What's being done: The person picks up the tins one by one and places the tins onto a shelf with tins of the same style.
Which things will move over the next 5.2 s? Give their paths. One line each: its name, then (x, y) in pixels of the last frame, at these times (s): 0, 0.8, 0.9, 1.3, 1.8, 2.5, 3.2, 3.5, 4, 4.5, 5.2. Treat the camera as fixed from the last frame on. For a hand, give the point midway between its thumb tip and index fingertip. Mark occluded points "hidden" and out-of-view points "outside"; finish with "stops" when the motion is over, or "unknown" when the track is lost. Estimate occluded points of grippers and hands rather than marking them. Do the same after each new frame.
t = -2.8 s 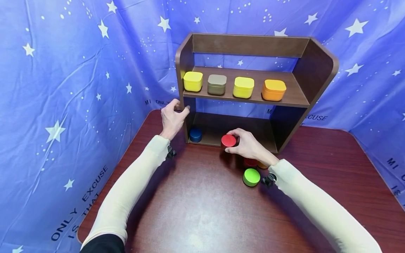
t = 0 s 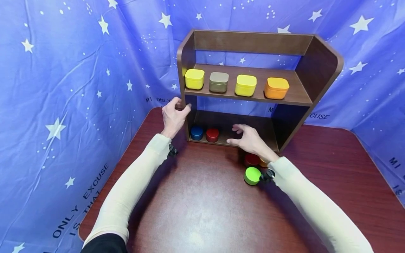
round orange tin: (264, 162) (264, 162) (264, 162) (264, 162) (268, 159) (267, 159) (268, 153) (264, 148) (254, 138) (242, 134) (234, 135)
right hand: (234, 134) (272, 153) (273, 155) (272, 159) (269, 159) (270, 160) (271, 154) (268, 149) (257, 139) (246, 135) (237, 135)

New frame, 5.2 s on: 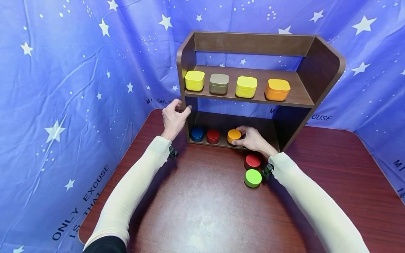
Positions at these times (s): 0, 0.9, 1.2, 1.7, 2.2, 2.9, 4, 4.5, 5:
right hand: (237, 137) (235, 138) (235, 139) (243, 140) (253, 145) (261, 154) (257, 162) stops

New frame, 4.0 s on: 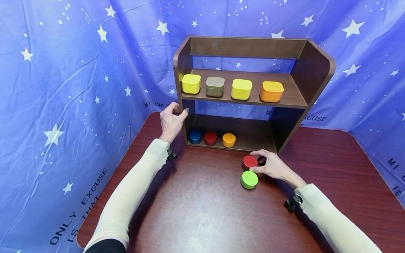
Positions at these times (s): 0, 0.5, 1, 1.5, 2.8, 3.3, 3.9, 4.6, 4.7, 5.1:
round dark red tin: (250, 163) (250, 163) (251, 162) (252, 153) (250, 141) stops
right hand: (254, 163) (254, 165) (254, 163) (256, 153) (255, 142) (253, 141) (253, 142) (259, 141) (262, 142) (261, 166)

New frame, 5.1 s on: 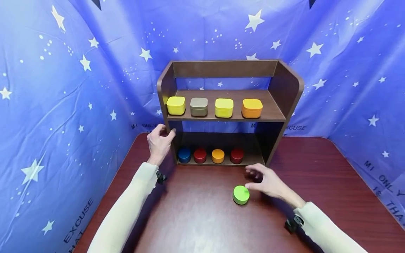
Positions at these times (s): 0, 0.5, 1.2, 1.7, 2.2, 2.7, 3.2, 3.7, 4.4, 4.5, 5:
round green tin: (241, 195) (241, 195) (242, 196) (242, 196) (242, 194) (247, 182) (252, 168) (252, 163) (252, 159) stops
right hand: (249, 178) (247, 194) (244, 198) (244, 199) (244, 197) (250, 185) (255, 170) (255, 164) (256, 159) stops

